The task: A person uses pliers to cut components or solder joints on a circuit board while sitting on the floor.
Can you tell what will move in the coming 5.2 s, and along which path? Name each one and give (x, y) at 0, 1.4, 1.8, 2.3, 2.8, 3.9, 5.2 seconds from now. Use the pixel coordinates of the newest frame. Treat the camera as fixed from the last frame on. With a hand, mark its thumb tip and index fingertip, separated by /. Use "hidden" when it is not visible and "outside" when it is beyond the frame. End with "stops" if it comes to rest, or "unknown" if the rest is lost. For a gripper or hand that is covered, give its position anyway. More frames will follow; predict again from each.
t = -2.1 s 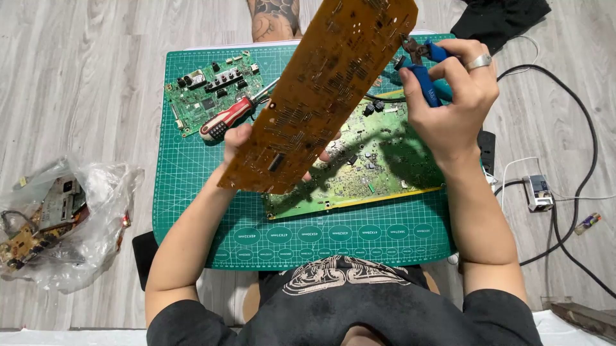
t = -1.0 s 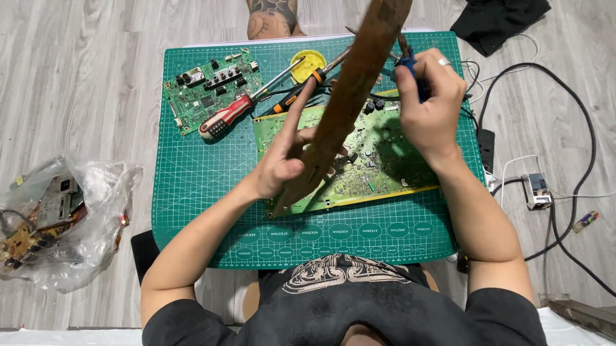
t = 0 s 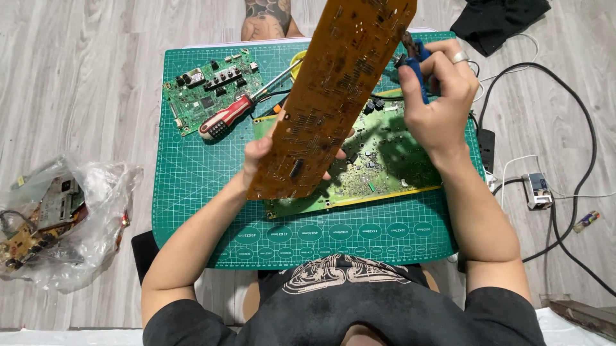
long orange-brown circuit board: (329, 94) (342, 99) (340, 101) (329, 95) (332, 98) (331, 95) (340, 99)
left hand: (274, 148)/(317, 97) (297, 163)/(315, 79) (301, 167)/(318, 82) (285, 158)/(317, 91) (282, 151)/(317, 96) (278, 151)/(320, 98) (294, 162)/(312, 76)
right hand: (402, 69)/(421, 85) (396, 69)/(412, 87) (395, 70)/(409, 86) (413, 62)/(396, 85) (395, 71)/(413, 89) (396, 67)/(414, 85) (400, 68)/(417, 89)

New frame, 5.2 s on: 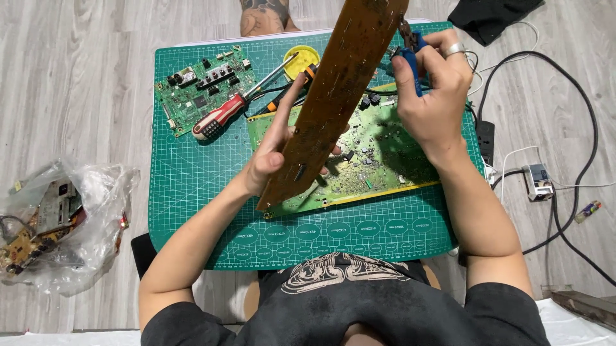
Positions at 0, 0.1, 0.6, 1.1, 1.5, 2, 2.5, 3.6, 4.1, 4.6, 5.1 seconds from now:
long orange-brown circuit board: (334, 94) (336, 94) (334, 95) (325, 93) (338, 95) (356, 101) (349, 101) (330, 92) (340, 95) (349, 100) (351, 101)
blue-handled cutting pliers: (411, 51) (409, 51) (404, 54) (415, 46) (414, 52) (408, 50) (404, 53) (427, 47) (418, 48) (411, 51) (410, 54)
left hand: (288, 161)/(305, 71) (291, 161)/(307, 74) (292, 165)/(323, 85) (269, 145)/(330, 110) (291, 164)/(323, 85) (323, 188)/(318, 85) (320, 175)/(315, 85) (271, 152)/(335, 114) (292, 164)/(326, 94) (309, 174)/(323, 89) (320, 177)/(324, 90)
right hand: (396, 60)/(414, 82) (395, 59)/(412, 80) (417, 53)/(416, 94) (419, 51)/(402, 78) (403, 57)/(414, 79) (396, 59)/(404, 82) (424, 48)/(422, 86) (421, 54)/(406, 59) (405, 56)/(417, 74) (400, 57)/(407, 71) (401, 57)/(409, 88)

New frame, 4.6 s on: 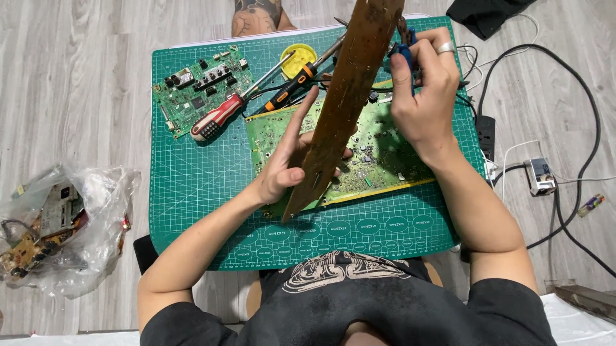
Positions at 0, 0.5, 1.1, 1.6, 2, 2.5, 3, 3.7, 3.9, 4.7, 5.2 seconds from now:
long orange-brown circuit board: (344, 99) (346, 100) (335, 101) (347, 105) (347, 104) (332, 94) (309, 84) stops
blue-handled cutting pliers: (405, 48) (405, 51) (412, 48) (404, 51) (398, 54) (384, 68) (355, 101) (360, 111) (358, 103) (351, 100) (349, 103)
left hand: (305, 174)/(318, 88) (316, 177)/(320, 90) (290, 163)/(322, 98) (318, 180)/(322, 88) (315, 175)/(319, 87) (300, 156)/(323, 88) (259, 109)/(320, 102) (252, 114)/(317, 105) (251, 115)/(316, 106) (262, 118)/(319, 108) (273, 118)/(320, 110)
right hand: (395, 55)/(402, 69) (396, 54)/(405, 85) (403, 52)/(406, 78) (390, 55)/(397, 78) (392, 60)/(394, 86) (374, 77)/(374, 89) (344, 112)/(365, 113) (346, 123)/(370, 120) (350, 108)/(373, 109) (344, 106)/(364, 108) (343, 109)/(364, 110)

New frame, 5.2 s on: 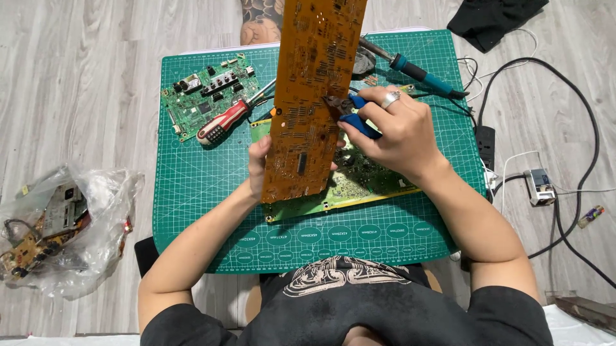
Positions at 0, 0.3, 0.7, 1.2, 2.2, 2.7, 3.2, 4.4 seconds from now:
long orange-brown circuit board: (312, 94) (312, 95) (314, 94) (309, 97) (302, 92) (304, 97) (312, 99) (294, 96)
left hand: (278, 124)/(323, 117) (279, 126)/(323, 116) (257, 130)/(326, 118) (271, 134)/(315, 108) (253, 123)/(316, 113) (267, 131)/(322, 115) (309, 178)/(293, 85) (262, 142)/(312, 101)
right hand: (346, 116)/(365, 117) (348, 120)/(367, 131) (355, 120)/(374, 135) (344, 118)/(365, 119) (351, 119)/(372, 132) (343, 119)/(369, 124) (337, 128)/(362, 140) (351, 115)/(369, 109)

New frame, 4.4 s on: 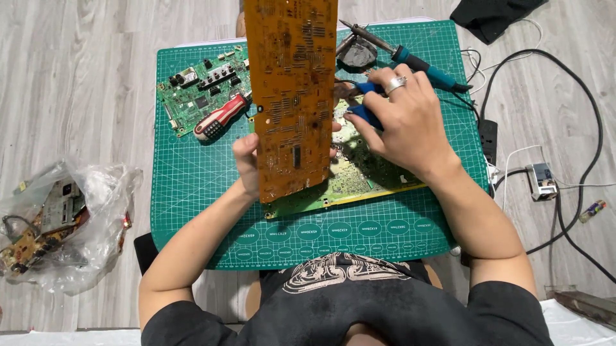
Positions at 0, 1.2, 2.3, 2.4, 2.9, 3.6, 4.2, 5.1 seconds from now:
long orange-brown circuit board: (293, 91) (303, 94) (305, 90) (307, 88) (312, 88) (311, 84) (305, 89) (305, 89)
blue-handled cutting pliers: (360, 99) (367, 98) (386, 88) (386, 80) (378, 86) (369, 93) (371, 92) (372, 89)
left hand: (260, 140)/(311, 96) (256, 123)/(326, 110) (248, 118)/(322, 107) (257, 143)/(311, 97) (268, 142)/(319, 104) (247, 128)/(322, 106) (247, 122)/(319, 110) (256, 115)/(308, 97)
right hand: (351, 110)/(369, 104) (354, 103)/(378, 106) (366, 92)/(381, 113) (370, 92)/(390, 97) (372, 90)/(387, 92) (371, 91)/(385, 133) (360, 100)/(372, 129) (361, 101)/(373, 122)

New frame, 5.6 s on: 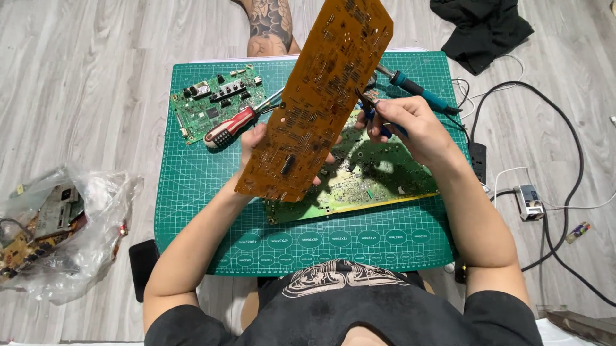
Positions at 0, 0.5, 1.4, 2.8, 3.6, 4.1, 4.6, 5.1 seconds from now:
long orange-brown circuit board: (315, 100) (315, 100) (307, 103) (315, 103) (312, 103) (304, 104) (305, 108) (307, 97)
blue-handled cutting pliers: (372, 110) (377, 117) (370, 108) (374, 127) (364, 117) (370, 108) (384, 99) (374, 111)
left hand: (266, 118)/(325, 127) (266, 119)/(324, 126) (264, 121)/(313, 111) (251, 131)/(309, 109) (256, 115)/(321, 122) (255, 117)/(317, 130) (261, 121)/(323, 129) (258, 123)/(320, 127)
right hand: (380, 100)/(376, 132) (389, 93)/(394, 134) (358, 110)/(385, 123) (387, 103)/(402, 145) (368, 109)/(386, 147) (357, 111)/(385, 120) (366, 103)/(391, 119) (359, 116)/(386, 124)

